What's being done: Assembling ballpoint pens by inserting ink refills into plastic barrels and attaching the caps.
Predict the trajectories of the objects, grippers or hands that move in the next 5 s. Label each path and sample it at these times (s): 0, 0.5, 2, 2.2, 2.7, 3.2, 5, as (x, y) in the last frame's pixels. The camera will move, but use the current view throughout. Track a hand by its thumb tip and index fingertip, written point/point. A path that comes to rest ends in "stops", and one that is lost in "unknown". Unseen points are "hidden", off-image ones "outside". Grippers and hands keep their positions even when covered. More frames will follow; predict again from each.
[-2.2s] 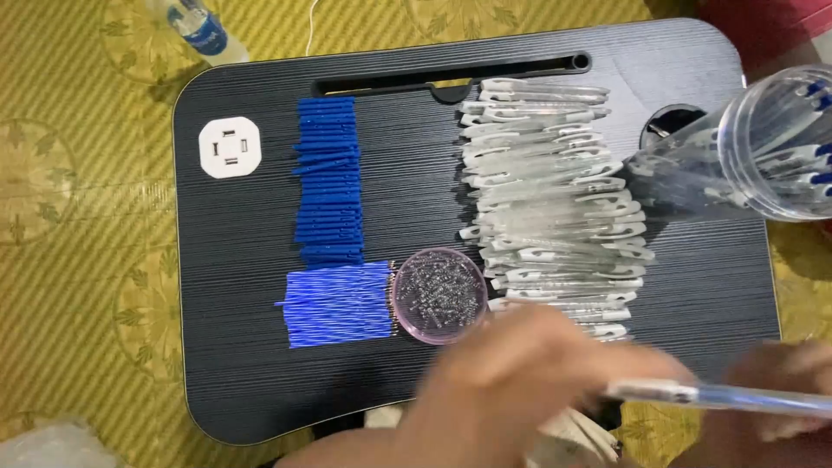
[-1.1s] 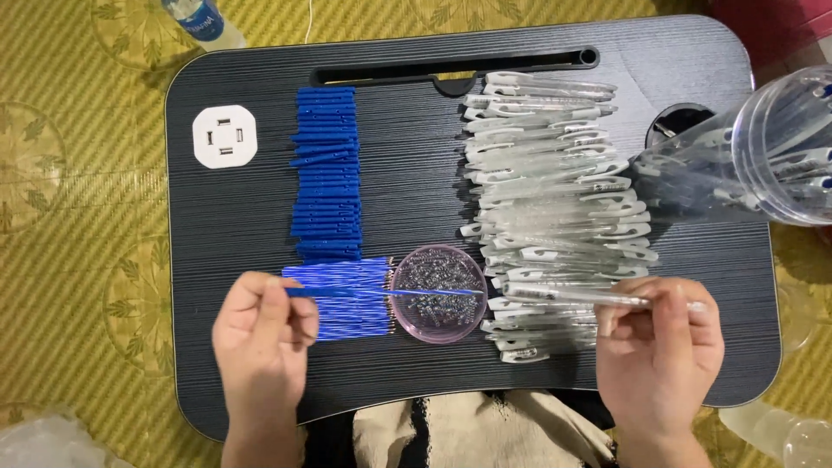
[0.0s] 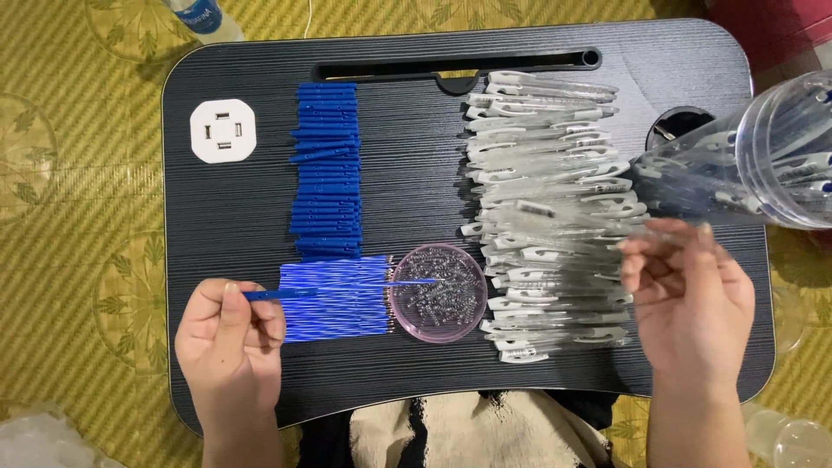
blue pen plunger: (276, 294) (275, 294) (213, 302) (175, 266) (240, 247) (318, 164) hidden
blue ink refill: (367, 285) (367, 284) (321, 298) (315, 313) hidden hidden hidden
left hand: (233, 294)/(244, 292) (236, 292)/(247, 290) (162, 309)/(168, 314) (139, 292)/(137, 294) (215, 271)/(221, 262) (288, 183)/(278, 172) (228, 146)/(232, 131)
right hand: (702, 230)/(657, 226) (689, 220)/(668, 187) (395, 307)/(377, 281) (376, 317)/(371, 302) (375, 313)/(375, 296) (446, 347)/(447, 324) unknown

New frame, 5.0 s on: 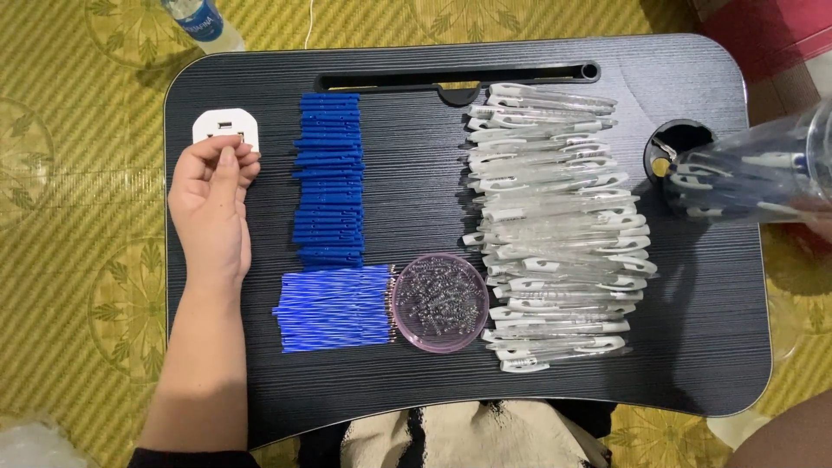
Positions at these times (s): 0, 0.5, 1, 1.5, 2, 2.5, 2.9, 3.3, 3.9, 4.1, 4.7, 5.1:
clear pen barrel with white clip: hidden hidden (738, 327) (511, 389) (447, 351) (536, 333) (528, 340) (597, 293) (595, 293) (596, 292) (519, 330) (546, 315)
blue pen plunger: hidden hidden hidden (539, 373) (365, 331) (441, 353) (420, 325) (365, 305) (325, 247) (332, 247) hidden hidden
blue ink refill: hidden hidden (719, 324) (501, 399) (457, 353) (539, 333) (528, 340) (570, 292) (568, 292) (568, 293) (478, 331) (347, 303)
left hand: (230, 154)/(235, 139) (228, 153)/(233, 139) (272, 228)/(261, 212) (486, 434)/(502, 357) (390, 359)/(353, 314) (441, 363)/(431, 365) (398, 319)/(401, 329) (326, 307)/(328, 302) (295, 263)/(294, 251) (304, 257)/(303, 247) (430, 346)/(431, 316) (332, 310)/(344, 303)

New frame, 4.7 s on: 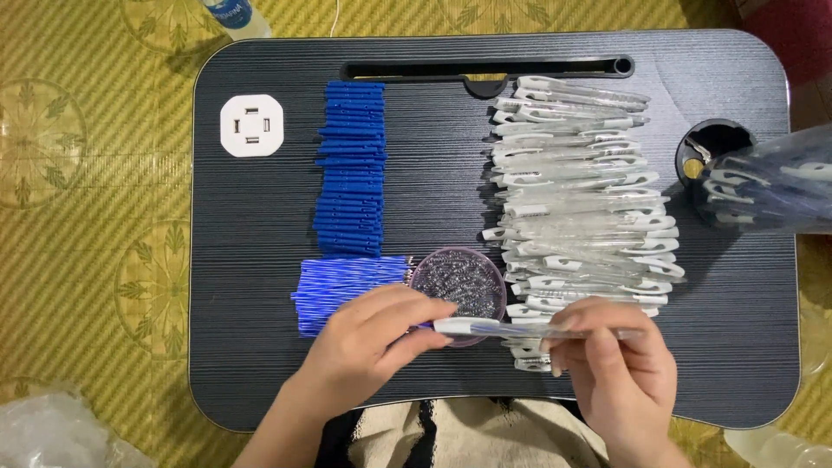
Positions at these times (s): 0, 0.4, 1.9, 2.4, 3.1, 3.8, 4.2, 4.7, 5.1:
clear pen barrel with white clip: (536, 330) (564, 316) hidden hidden hidden hidden hidden hidden hidden
blue ink refill: (494, 329) (362, 294) hidden hidden hidden hidden hidden hidden hidden
clear pen barrel with white clip: hidden hidden hidden hidden (644, 378) (450, 396) (613, 305) stops
blue pen plunger: hidden hidden hidden hidden hidden (412, 338) (348, 310) (324, 228) (348, 174)
blue ink refill: hidden hidden hidden hidden (664, 382) (453, 399) (460, 311) (465, 318) (465, 321)
left hand: (444, 341)/(446, 311) (346, 300)/(359, 294) (326, 293)/(328, 276) (321, 293)/(324, 278) (408, 353)/(416, 332) (404, 318)/(414, 336) (308, 297)/(323, 305) (291, 250)/(282, 229) (319, 182)/(315, 172)
right hand: (597, 330)/(582, 327) (605, 329)/(599, 324) unknown

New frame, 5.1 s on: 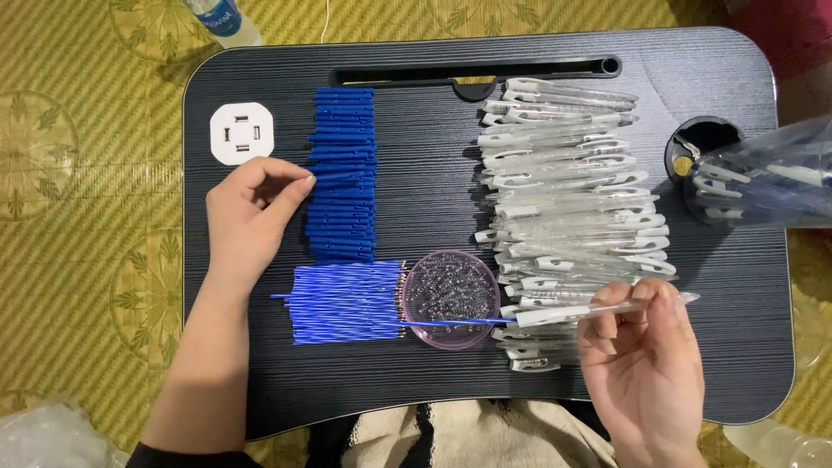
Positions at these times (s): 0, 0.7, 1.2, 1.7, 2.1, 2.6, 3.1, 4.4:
clear pen barrel with white clip: (606, 308) (601, 312) (601, 312) (599, 310) (598, 308) (587, 309) (578, 310) (610, 142)
blue ink refill: (458, 322) (457, 329) (457, 331) (456, 328) (456, 325) (447, 325) (388, 313) hidden
left hand: (309, 186)/(305, 177) (244, 146)/(278, 106) (250, 136)/(299, 91) (169, 169)/(225, 109) (154, 173)/(189, 101) (391, 302)/(399, 272) (379, 322)/(390, 307) (352, 324)/(338, 282)
right hand: (662, 296)/(643, 296) (652, 296)/(636, 299) (650, 300)/(637, 300) (649, 295)/(635, 296) (648, 293)/(633, 295) (638, 293)/(622, 296) (621, 301)/(605, 306) (614, 157)/(622, 134)

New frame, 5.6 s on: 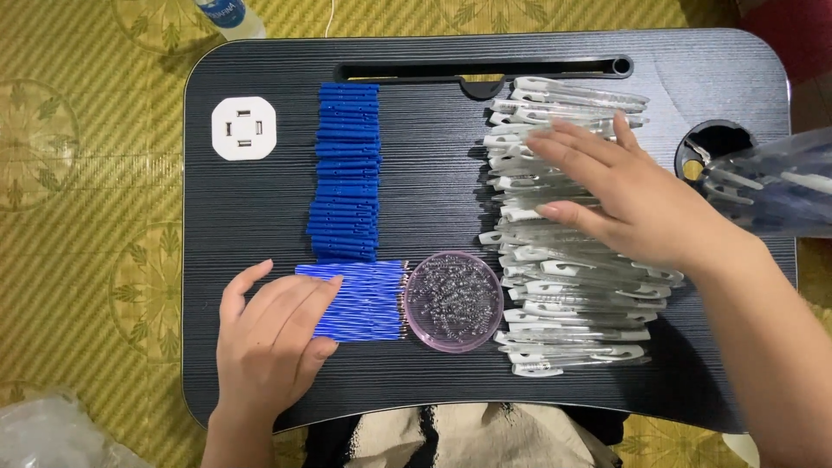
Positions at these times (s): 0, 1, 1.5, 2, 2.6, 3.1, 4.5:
clear pen barrel with white clip: hidden hidden hidden (637, 410) (481, 364) (588, 303) (563, 311)
blue pen plunger: hidden hidden hidden (499, 405) (378, 331) (345, 293) hidden
blue ink refill: hidden hidden hidden (658, 410) (485, 366) (528, 299) (503, 309)
left hand: (344, 336)/(338, 280) (328, 347)/(331, 289) (334, 346)/(332, 289) (431, 407)/(444, 368) (376, 325)/(386, 323) (308, 296)/(313, 289) (341, 230)/(347, 224)

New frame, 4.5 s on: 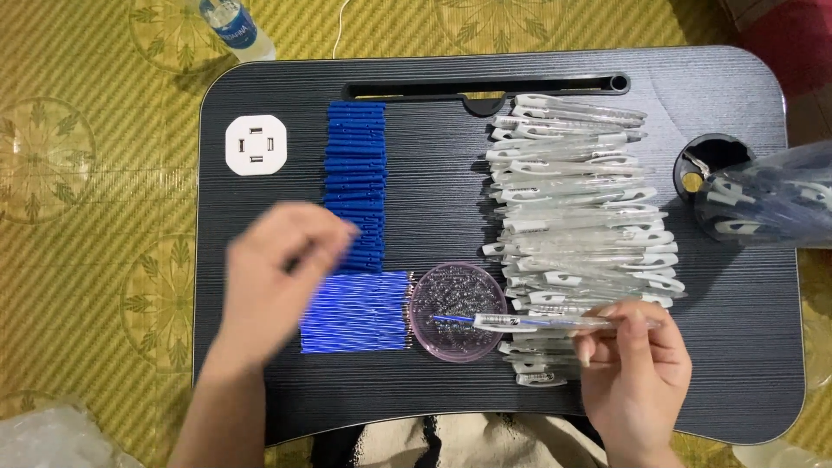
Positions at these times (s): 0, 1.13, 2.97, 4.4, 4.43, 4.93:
clear pen barrel with white clip: (567, 322) (639, 273) hidden hidden hidden hidden
blue ink refill: (507, 321) (357, 296) hidden hidden hidden hidden
left hand: (348, 244)/(353, 239) (308, 313)/(313, 298) unknown
right hand: (634, 319)/(617, 317) (741, 286)/(711, 277) unknown

